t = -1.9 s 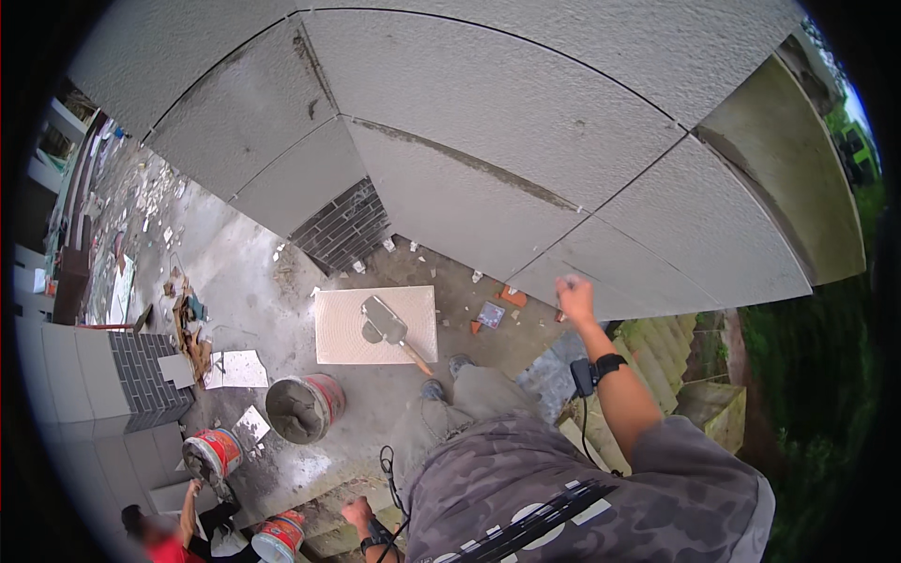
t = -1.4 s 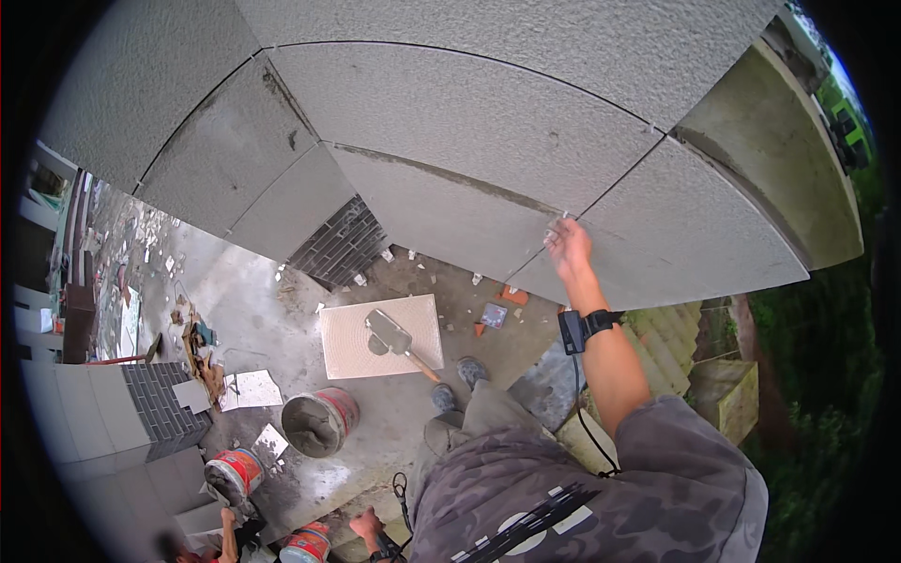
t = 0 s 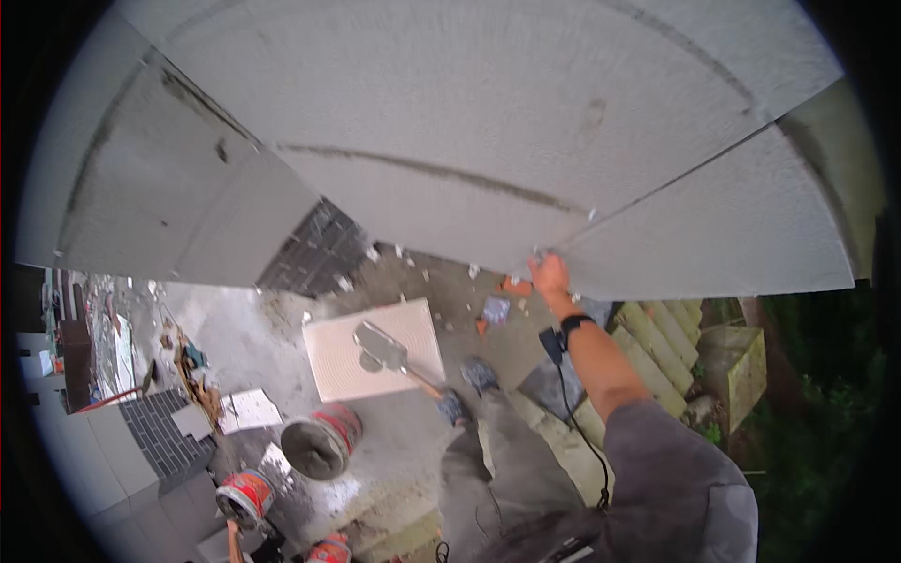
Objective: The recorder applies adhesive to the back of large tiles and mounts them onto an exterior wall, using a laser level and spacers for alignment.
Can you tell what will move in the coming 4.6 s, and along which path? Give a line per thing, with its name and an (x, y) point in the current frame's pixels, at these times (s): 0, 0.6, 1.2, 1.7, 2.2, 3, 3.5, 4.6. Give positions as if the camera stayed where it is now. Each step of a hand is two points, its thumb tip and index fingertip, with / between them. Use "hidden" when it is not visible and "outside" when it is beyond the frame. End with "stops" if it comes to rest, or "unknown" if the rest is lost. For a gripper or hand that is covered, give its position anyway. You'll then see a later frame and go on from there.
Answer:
left hand: (399, 553)/(390, 553) (399, 544)/(402, 552) (401, 557)/outside (403, 538)/(406, 543) (410, 548)/(412, 554) (394, 545)/(397, 550) (390, 552)/(393, 556) (379, 461)/(383, 468)
right hand: (531, 259)/(539, 262) (533, 249)/(538, 252) (538, 248)/(536, 248) (547, 228)/(541, 228) (550, 234)/(544, 235) (534, 236)/(545, 241) (536, 245)/(544, 247) (759, 124)/(761, 117)

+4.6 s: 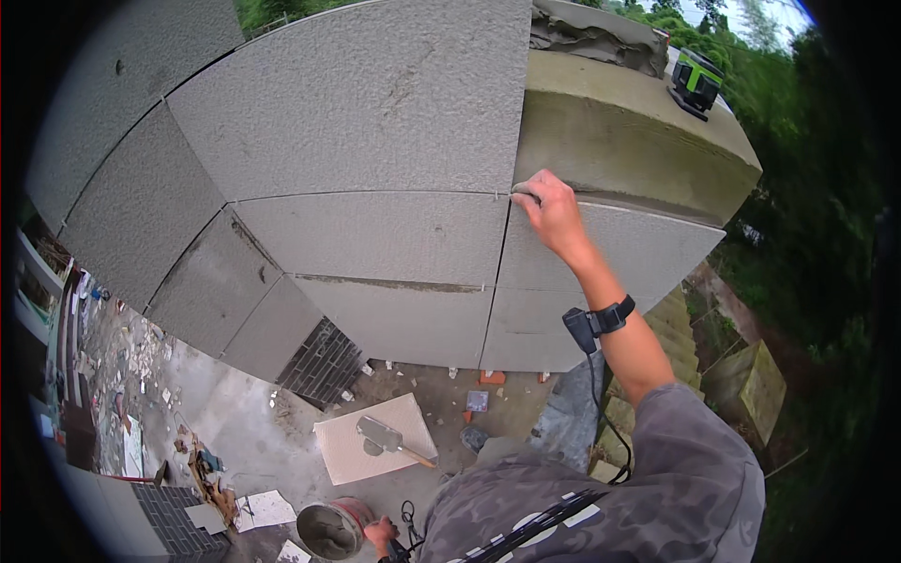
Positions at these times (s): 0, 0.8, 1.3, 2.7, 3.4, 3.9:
right hand: (517, 196)/(521, 190) (520, 195)/(527, 193) (520, 195)/(529, 193) (517, 198)/(526, 212) stops

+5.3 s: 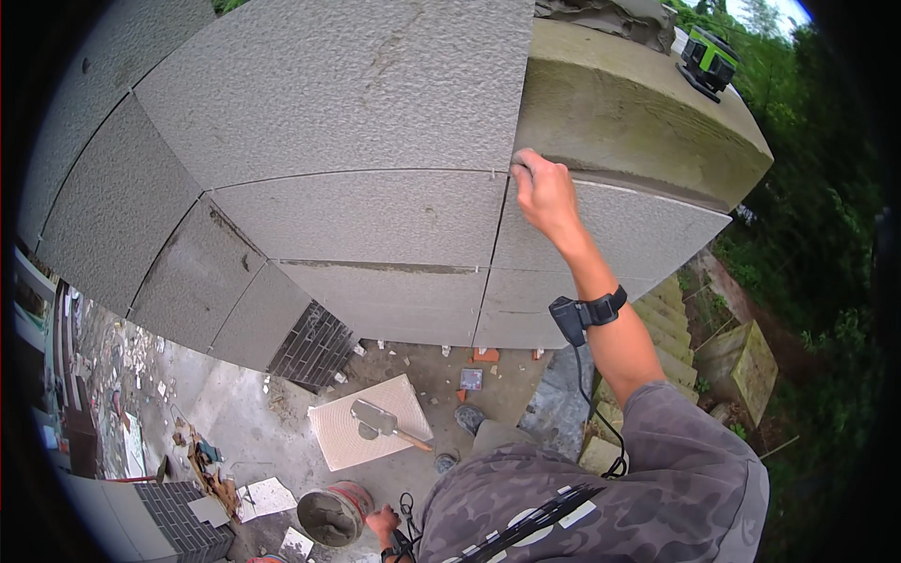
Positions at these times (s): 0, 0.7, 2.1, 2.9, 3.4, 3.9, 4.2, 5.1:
left hand: (387, 505)/(392, 511) (387, 506)/(392, 512) (386, 502)/(392, 508) (372, 492)/(373, 499) (244, 442)/(241, 432) unknown
right hand: (517, 168)/(519, 165) (520, 170)/(519, 163) (517, 175)/(516, 177) (554, 340)/(560, 342) (577, 401)/(579, 400) (530, 359)/(533, 354) (504, 376)/(507, 373) (395, 468)/(395, 460)

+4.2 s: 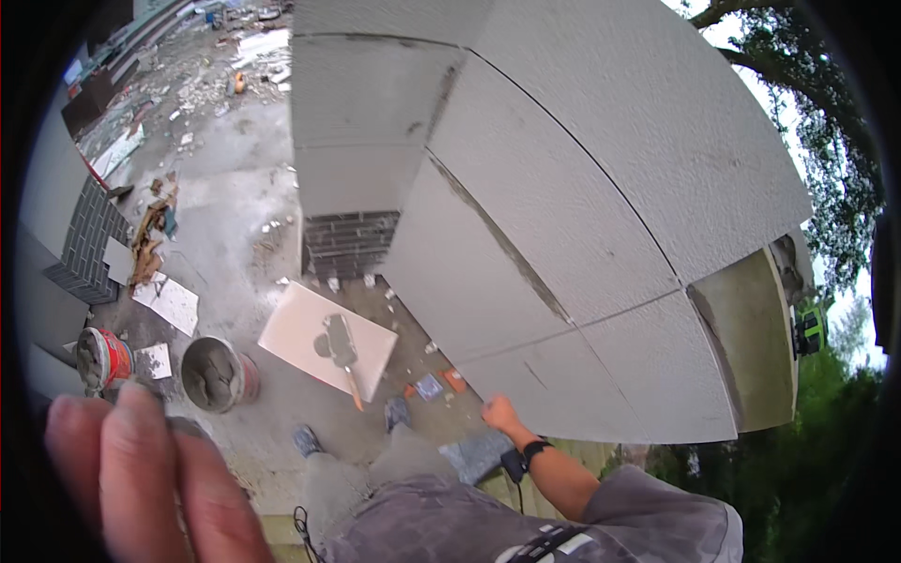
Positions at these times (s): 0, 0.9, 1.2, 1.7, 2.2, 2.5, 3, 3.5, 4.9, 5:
steel trowel with wooden handle: (343, 353) (343, 353) (343, 353) (343, 353) (343, 353) (343, 353) (354, 354) (227, 344) (245, 380) (239, 384)
left hand: (270, 477)/(247, 440) (137, 371)/(133, 366) (148, 365)/(145, 360) (144, 358)/(140, 356) (199, 353)/(197, 348) (220, 495)/(219, 497) (226, 483)/(229, 473) (202, 432)/(200, 427) (248, 439)/(252, 440) (249, 441)/(253, 442)
right hand: (484, 411)/(485, 410) (367, 407)/(373, 400) (130, 322)/(120, 299) (193, 313)/(193, 304) (303, 339)/(310, 335) (354, 373)/(365, 363) (357, 373)/(371, 375) (244, 353)/(245, 345) (234, 378)/(239, 372) (231, 377)/(235, 371)

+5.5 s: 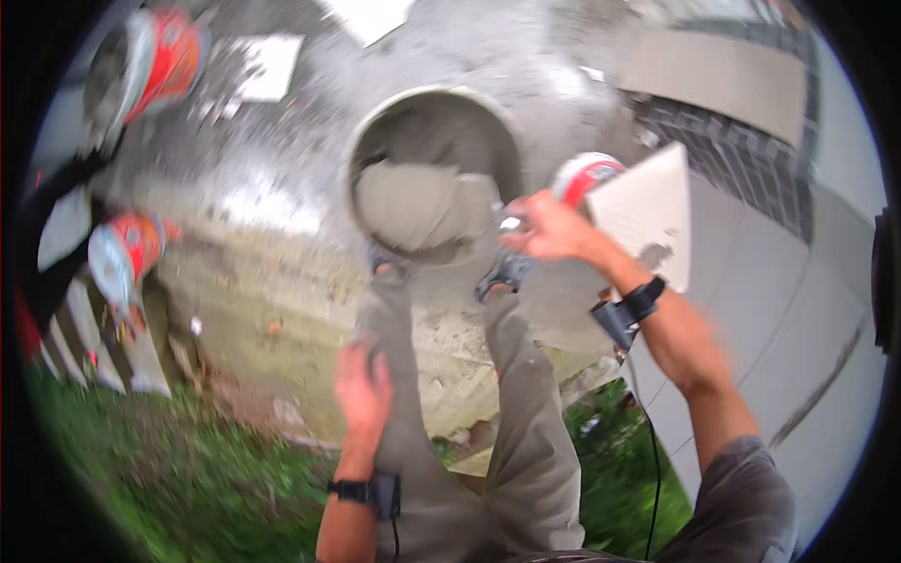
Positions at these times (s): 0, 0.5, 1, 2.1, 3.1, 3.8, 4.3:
steel trowel with wooden handle: (458, 208) (653, 295) (615, 244) (470, 138) (436, 186) (601, 296) (692, 313)
left hand: (379, 360)/(366, 347) (375, 362)/(360, 359) (312, 398)/(313, 400) (347, 467)/(351, 472) (306, 449)/(310, 451) (273, 413)/(277, 404) (618, 388)/(616, 272)
right hand: (512, 240)/(517, 226) (647, 348)/(658, 343) (639, 327)/(652, 317) (473, 163)/(479, 168) (450, 210)/(466, 209) (621, 358)/(632, 351) (668, 366)/(676, 369)

